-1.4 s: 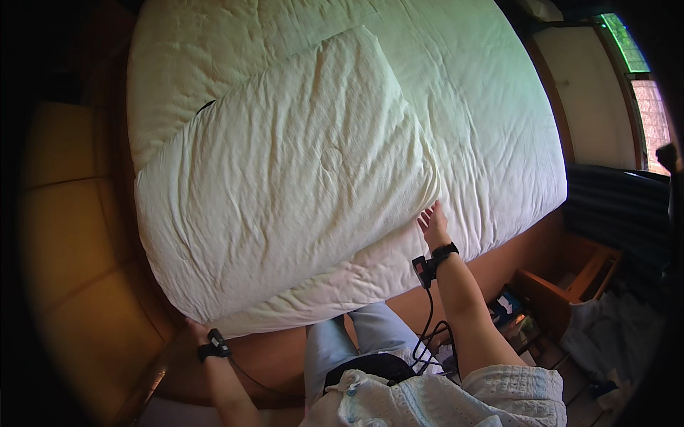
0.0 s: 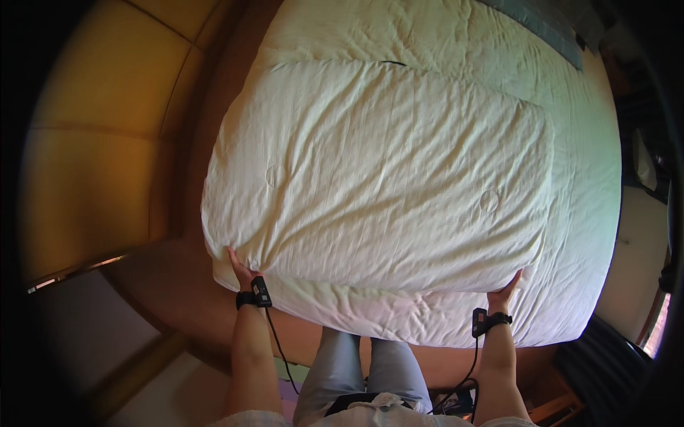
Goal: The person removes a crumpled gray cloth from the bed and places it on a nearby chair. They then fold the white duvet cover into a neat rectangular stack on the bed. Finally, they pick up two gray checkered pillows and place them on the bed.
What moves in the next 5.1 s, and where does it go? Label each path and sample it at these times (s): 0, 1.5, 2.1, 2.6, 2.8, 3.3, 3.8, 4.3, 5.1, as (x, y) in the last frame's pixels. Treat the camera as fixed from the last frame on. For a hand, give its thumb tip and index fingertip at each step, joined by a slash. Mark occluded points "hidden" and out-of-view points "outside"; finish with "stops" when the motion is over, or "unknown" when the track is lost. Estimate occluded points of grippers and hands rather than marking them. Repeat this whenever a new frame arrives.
folded white duvet: (385, 179) (179, 349) (148, 250) (275, 34) (335, 58) (452, 135) (525, 99) (584, 126) (584, 126)

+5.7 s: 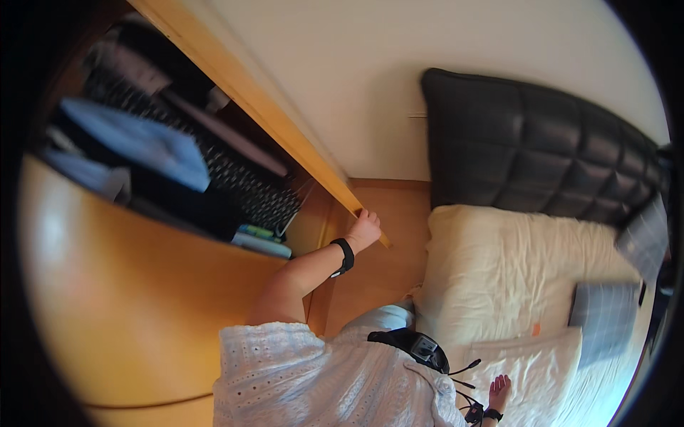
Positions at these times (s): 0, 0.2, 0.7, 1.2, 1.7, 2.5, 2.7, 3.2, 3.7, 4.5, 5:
yellow wooden wardrobe door: (256, 107) (244, 129) (305, 55) (332, 33) (264, 144) (285, 161) (285, 161) hidden hidden hidden hidden
yellow wooden wardrobe door: (139, 288) (139, 288) (103, 311) (108, 295) (213, 328) hidden hidden hidden hidden hidden hidden
cream bed sheet: (513, 288) (513, 288) (513, 288) (513, 288) (513, 288) (513, 288) (513, 288) (540, 303) (539, 302) (548, 299) (541, 303)
left hand: (370, 229)/(368, 225) (348, 252)/(346, 247) (310, 271)/(308, 266) (323, 284)/(318, 281) (379, 328)/(370, 323) (499, 239)/(495, 233) (492, 235)/(486, 229) (470, 233)/(465, 226) (472, 228)/(465, 227) (506, 265)/(508, 257) (481, 235)/(483, 232)
right hand: (510, 378)/(506, 375) (522, 332)/(519, 329) (301, 239)/(301, 159) (376, 246)/(393, 147) (452, 287)/(445, 259) (542, 307)/(540, 308) (527, 281)/(532, 281) (500, 272)/(516, 265) (520, 242)/(523, 243) (530, 250)/(530, 250) (512, 231)/(516, 227)

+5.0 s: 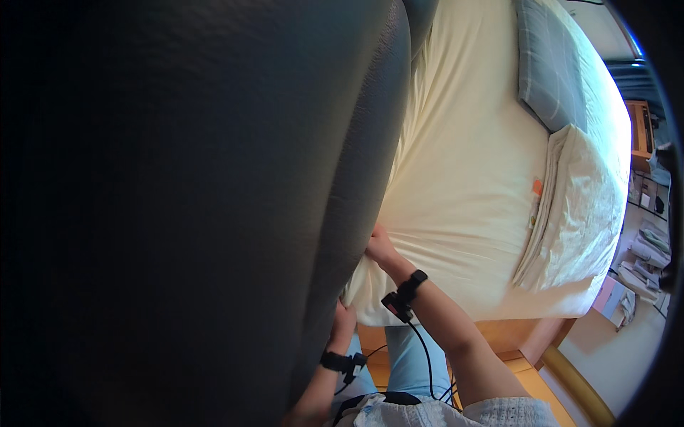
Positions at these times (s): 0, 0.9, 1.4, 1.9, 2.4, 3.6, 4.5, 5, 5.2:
cream bed sheet: (470, 171) (484, 153) (475, 142) (473, 157) (470, 148) (479, 92) (480, 62) (479, 42) (601, 115)
left hand: (344, 295)/(339, 284) (368, 292)/(345, 270) (363, 250)/(335, 244) (361, 260)/(334, 258) (351, 245)/(337, 242) (409, 151)/(386, 124) (422, 132)/(392, 124) (413, 147)/(394, 138) (418, 146)/(394, 137)
right hand: (355, 238)/(349, 219) (361, 213)/(367, 175) (350, 192)/(346, 170) (352, 222)/(350, 207) (340, 212)/(338, 199) (390, 107)/(384, 95) (401, 71)/(398, 65) (417, 55)/(411, 53) (479, 9)/(469, 6)

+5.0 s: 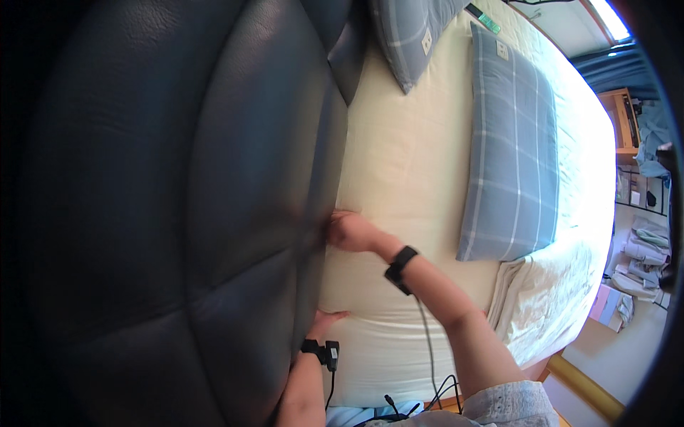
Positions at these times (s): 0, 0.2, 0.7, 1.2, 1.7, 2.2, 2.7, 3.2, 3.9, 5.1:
gray checkered pillow: (415, 34) (415, 34) (413, 22) (496, 194) (481, 234) (528, 357) (528, 426) (593, 390) (567, 351) (567, 351)
gray checkered pillow: (511, 149) (511, 149) (511, 149) (511, 149) (511, 149) (511, 149) (511, 149) (511, 149) (511, 149) (617, 183)
cream bed sheet: (411, 181) (580, 158) stops
left hand: (348, 313)/(333, 298) (351, 314)/(333, 297) (348, 314)/(339, 303) (344, 306)/(332, 289) (336, 292)/(310, 275) (326, 389)/(308, 381) (441, 406)/(452, 390) (504, 384)/(498, 366) (422, 338)/(416, 313) (424, 330)/(413, 305)
right hand: (334, 232)/(330, 222) (409, 129)/(396, 126) (420, 89)/(415, 91) (583, 342)/(581, 326) (475, 335)/(461, 325) (544, 382)/(539, 376) outside outside (533, 321)/(526, 317) unknown

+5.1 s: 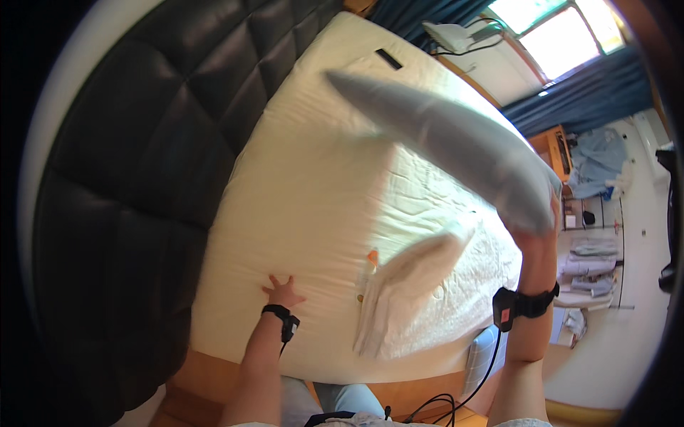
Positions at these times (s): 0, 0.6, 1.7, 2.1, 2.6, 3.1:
folded white duvet: (438, 288) (438, 288) (431, 280) (455, 291) (482, 378) (496, 316)
gray checkered pillow: (460, 144) (426, 307) (504, 329) stops
left hand: (300, 295)/(291, 274) (290, 352)/(325, 323) (369, 332)/(355, 328) (388, 346)/(384, 345) (331, 334)/(328, 337) (164, 293)/(204, 297)
right hand: (535, 182)/(521, 172) (512, 402)/(512, 385) (407, 337)/(388, 337) (445, 351)/(434, 340) (527, 417)/(534, 401) (616, 393)/(623, 382)

